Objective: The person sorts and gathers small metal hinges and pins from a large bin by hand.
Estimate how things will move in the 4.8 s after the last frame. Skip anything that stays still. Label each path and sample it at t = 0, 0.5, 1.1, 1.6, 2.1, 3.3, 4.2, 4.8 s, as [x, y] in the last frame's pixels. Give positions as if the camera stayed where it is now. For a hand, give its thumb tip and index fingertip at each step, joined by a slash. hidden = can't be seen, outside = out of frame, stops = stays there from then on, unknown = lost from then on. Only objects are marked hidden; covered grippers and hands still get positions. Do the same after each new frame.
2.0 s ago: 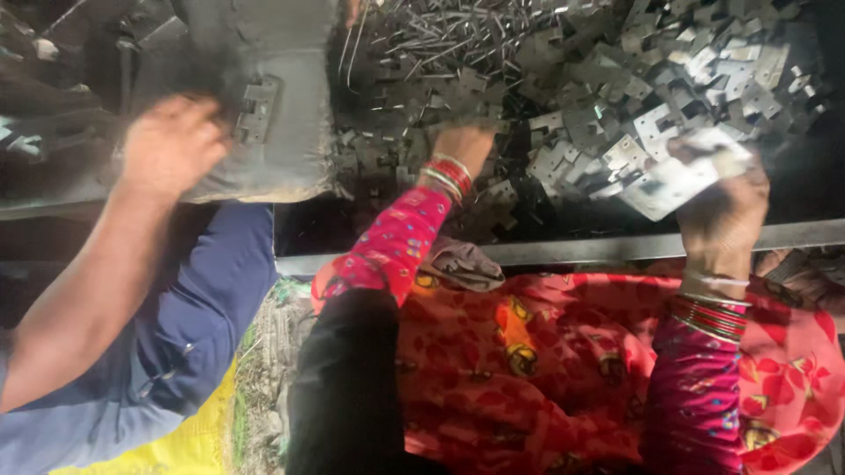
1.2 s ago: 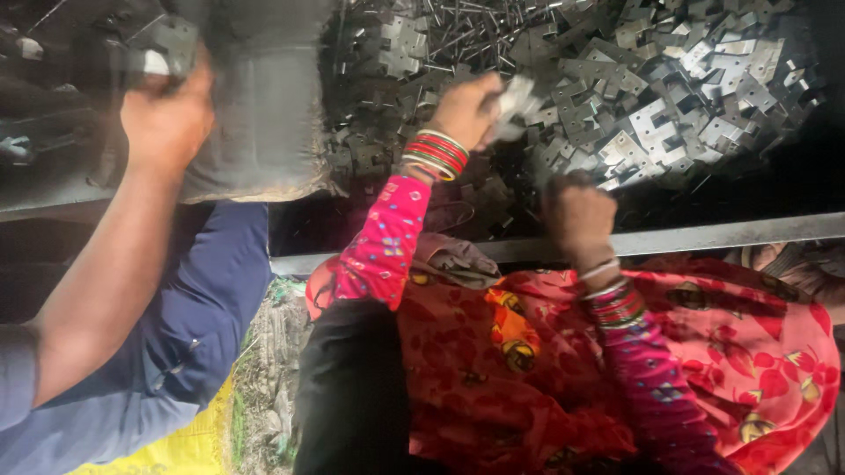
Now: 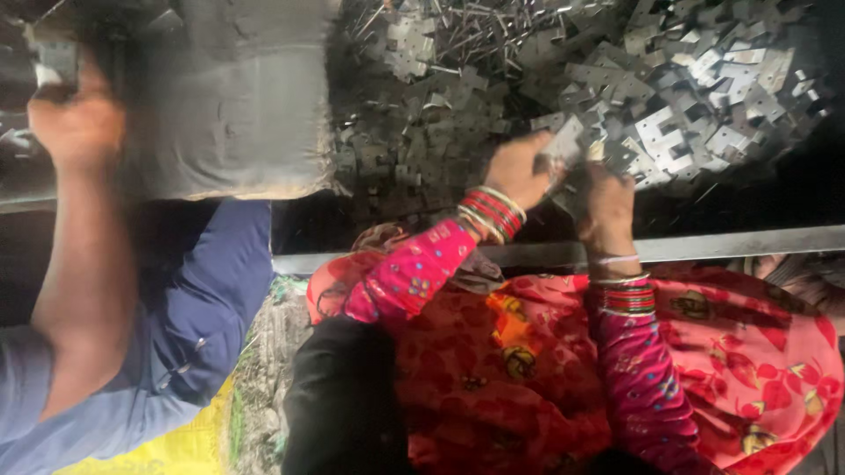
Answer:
metal hinge leaf: [581, 182] [575, 165] [234, 101] [250, 86] [250, 86] hidden hidden hidden
metal hinge leaf: [560, 145] [551, 152] [227, 107] [238, 88] [238, 88] hidden hidden hidden
metal hinge leaf: hidden hidden hidden [650, 156] [511, 149] [305, 28] [266, 89] [266, 89]
metal hinge leaf: hidden hidden hidden hidden [477, 94] [297, 29] [249, 86] [249, 86]
metal hinge leaf: hidden hidden hidden hidden hidden hidden [682, 185] [524, 171]
left hand: [564, 162]/[551, 132] [543, 193]/[537, 184] [305, 48]/[239, 19] [485, 146]/[486, 142] [483, 87]/[477, 77] [324, 63]/[315, 66] [480, 156]/[482, 158] [514, 90]/[508, 71]
right hand: [594, 163]/[582, 161] [615, 143]/[563, 139] [539, 184]/[552, 138] [677, 153]/[687, 133] [504, 158]/[508, 143] [520, 180]/[545, 160] [723, 163]/[694, 161] [524, 184]/[520, 176]

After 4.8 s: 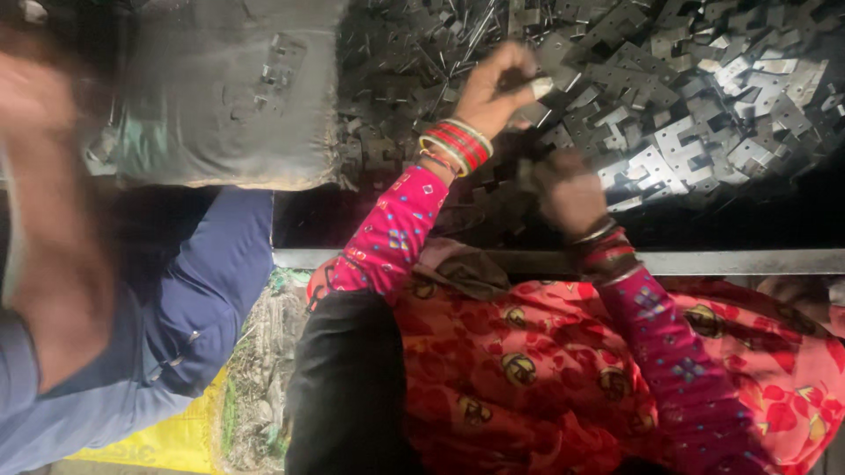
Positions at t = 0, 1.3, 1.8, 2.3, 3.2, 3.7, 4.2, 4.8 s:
metal hinge leaf: [544, 172] [274, 42] [281, 66] hidden hidden hidden hidden hidden
metal hinge leaf: [544, 82] [260, 42] [263, 62] hidden hidden hidden hidden hidden
metal hinge leaf: hidden [641, 170] [601, 191] [631, 208] [704, 195] [366, 27] [264, 82] hidden
metal hinge leaf: hidden hidden hidden hidden [559, 115] [354, 27] [245, 78] hidden
metal hinge leaf: hidden hidden hidden hidden hidden hidden [602, 165] [581, 177]
left hand: [546, 87]/[539, 66] [280, 68]/[260, 48] [492, 151]/[479, 149] [480, 129]/[477, 132] [563, 84]/[571, 81] [379, 52]/[379, 54] [429, 55]/[432, 60] [498, 128]/[493, 112]
right hand: [544, 185]/[541, 176] [607, 163]/[631, 146] [579, 198]/[593, 199] [609, 205]/[627, 210] [725, 164]/[716, 163] [547, 175]/[564, 163] [573, 176]/[586, 164] [550, 180]/[567, 171]

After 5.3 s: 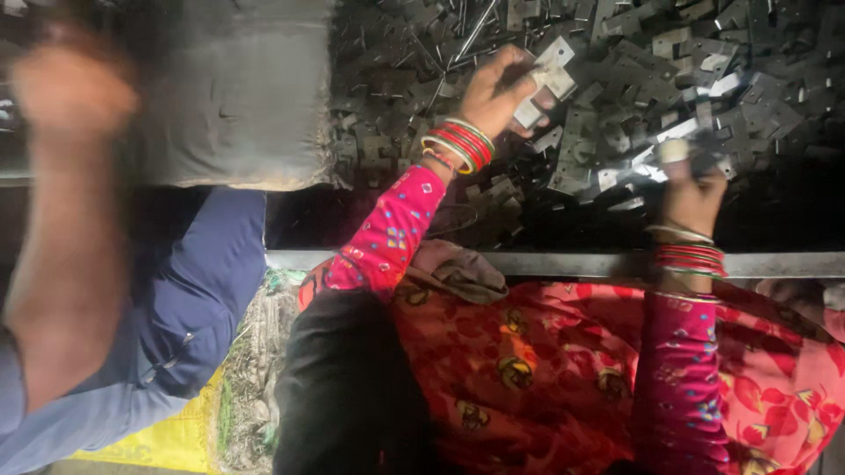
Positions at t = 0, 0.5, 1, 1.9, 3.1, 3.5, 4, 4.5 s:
metal hinge leaf: [687, 156] [530, 83] [262, 78] hidden hidden hidden hidden hidden
metal hinge leaf: [543, 82] [520, 80] [240, 79] hidden hidden hidden hidden hidden
metal hinge leaf: hidden [589, 155] [590, 153] [538, 185] hidden [228, 88] stops
metal hinge leaf: hidden hidden hidden [524, 106] hidden [212, 88] stops
metal hinge leaf: hidden hidden hidden hidden hidden hidden [656, 189] [560, 182]
left hand: [535, 79]/[535, 65] [494, 126]/[492, 118] [367, 23]/[339, 24] [518, 93]/[517, 76] [283, 53]/[272, 37] [312, 17]/[317, 36] [515, 194]/[512, 190] [530, 117]/[525, 103]
right hand: [659, 150]/[663, 148] [552, 175]/[575, 148] [590, 179]/[591, 157] [538, 199]/[537, 196] [582, 189]/[624, 147] [580, 175]/[617, 151] [701, 158]/[646, 170] [555, 202]/[554, 194]

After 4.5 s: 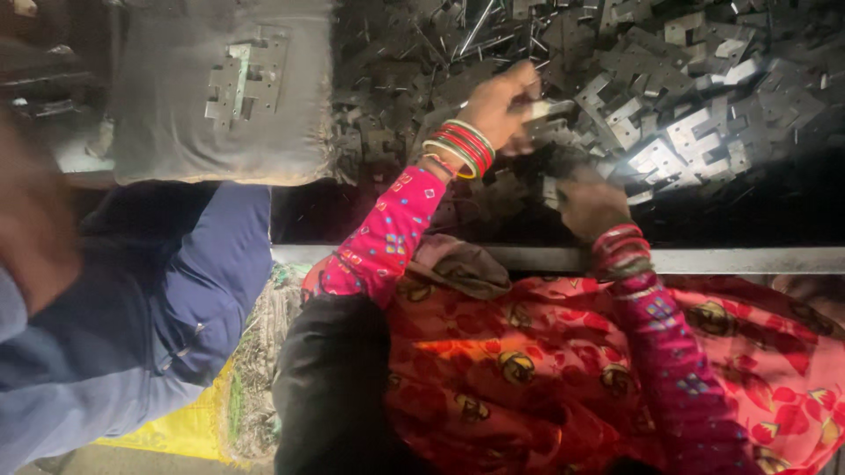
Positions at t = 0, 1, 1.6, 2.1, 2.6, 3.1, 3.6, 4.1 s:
metal hinge leaf: [568, 178] [604, 192] [611, 191] [391, 26] [258, 69] [258, 69] hidden hidden
metal hinge leaf: [541, 116] [562, 159] [582, 164] [381, 28] [238, 71] [238, 71] hidden hidden
metal hinge leaf: hidden hidden hidden [581, 181] [589, 191] [717, 209] [563, 198] [609, 177]
left hand: [534, 113]/[529, 99] [554, 153]/[553, 123] [595, 168]/[562, 114] [401, 61]/[403, 68] [368, 35]/[357, 26] [525, 190]/[520, 175] [499, 169]/[497, 171] [513, 174]/[509, 167]
right hand: [563, 198]/[562, 191] [602, 173]/[598, 168] [583, 190]/[588, 182] [554, 201]/[581, 190] [557, 216]/[587, 205] [821, 201]/[742, 194] [560, 215]/[566, 199] [588, 185]/[602, 180]

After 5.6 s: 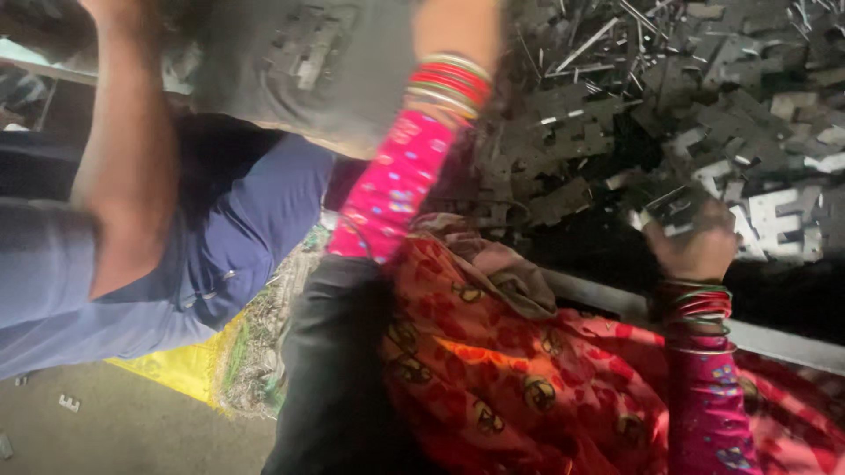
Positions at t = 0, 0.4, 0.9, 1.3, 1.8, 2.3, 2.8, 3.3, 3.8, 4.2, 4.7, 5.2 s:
metal hinge leaf: [676, 211] [722, 226] [608, 213] [758, 251] [694, 244] [671, 244] [691, 170] [339, 26] [352, 62] hidden hidden hidden
metal hinge leaf: hidden hidden [621, 137] [636, 196] [649, 175] [641, 200] [682, 158] [329, 29] [337, 59] hidden hidden hidden
metal hinge leaf: hidden hidden hidden hidden hidden hidden hidden hidden hidden [748, 224] [657, 152] [692, 164]
metal hinge leaf: hidden hidden hidden hidden hidden hidden hidden hidden hidden hidden [600, 91] [629, 87]
left hand: [481, 18]/[476, 25] [583, 197]/[581, 196] [628, 124]/[624, 114] [650, 195]/[648, 148] [652, 202]/[632, 147] [631, 193]/[632, 175] [653, 194]/[688, 154] [364, 30]/[370, 40] [602, 162]/[595, 156] [579, 196]/[576, 198] [602, 73]/[590, 60] [620, 58]/[619, 52]
right hand: [648, 219]/[693, 195] [730, 212]/[712, 219] [604, 227]/[605, 220] [798, 228]/[775, 219] [690, 234]/[673, 237] [631, 253]/[660, 252] [617, 226]/[643, 206] [618, 227]/[658, 195] [635, 229]/[660, 195] [830, 229]/[797, 208] [641, 144]/[623, 152] [663, 155]/[672, 151]

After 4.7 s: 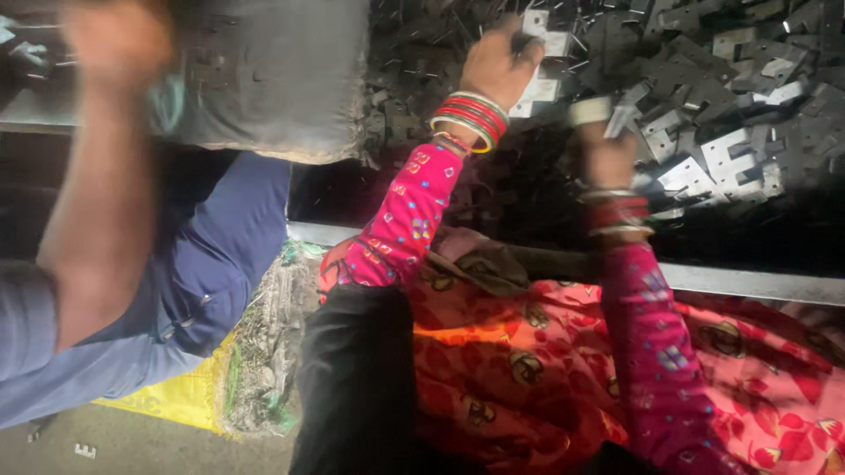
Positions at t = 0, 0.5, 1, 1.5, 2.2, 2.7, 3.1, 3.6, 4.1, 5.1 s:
metal hinge leaf: [610, 116] [644, 123] [626, 155] [491, 121] [269, 66] [269, 66] [269, 66] hidden hidden hidden
metal hinge leaf: [536, 63] [562, 56] [606, 150] [451, 112] [252, 64] [252, 64] [252, 64] hidden hidden hidden
metal hinge leaf: hidden hidden hidden [605, 180] [728, 210] [560, 179] [695, 186] [630, 114] [505, 91] [289, 50]
metal hinge leaf: hidden hidden hidden hidden hidden [557, 96] [603, 71] [617, 110] [489, 87] [269, 48]
metal hinge leaf: hidden hidden hidden hidden hidden hidden hidden [653, 179] [614, 162] [578, 170]
left hand: [537, 44]/[524, 33] [549, 27]/[551, 20] [599, 172]/[595, 148] [269, 39]/[276, 49] [509, 123]/[508, 116] [548, 103]/[544, 79] [599, 75]/[601, 54] [603, 129]/[598, 112] [279, 63]/[279, 71] [550, 112]/[550, 99]
right hand: [587, 111]/[574, 122] [612, 119]/[622, 113] [651, 155]/[624, 167] [587, 200]/[623, 175] [799, 194]/[740, 187] [557, 187]/[553, 180] [711, 160]/[701, 157] [629, 171]/[623, 160] [595, 199]/[618, 155] [579, 186]/[580, 177]

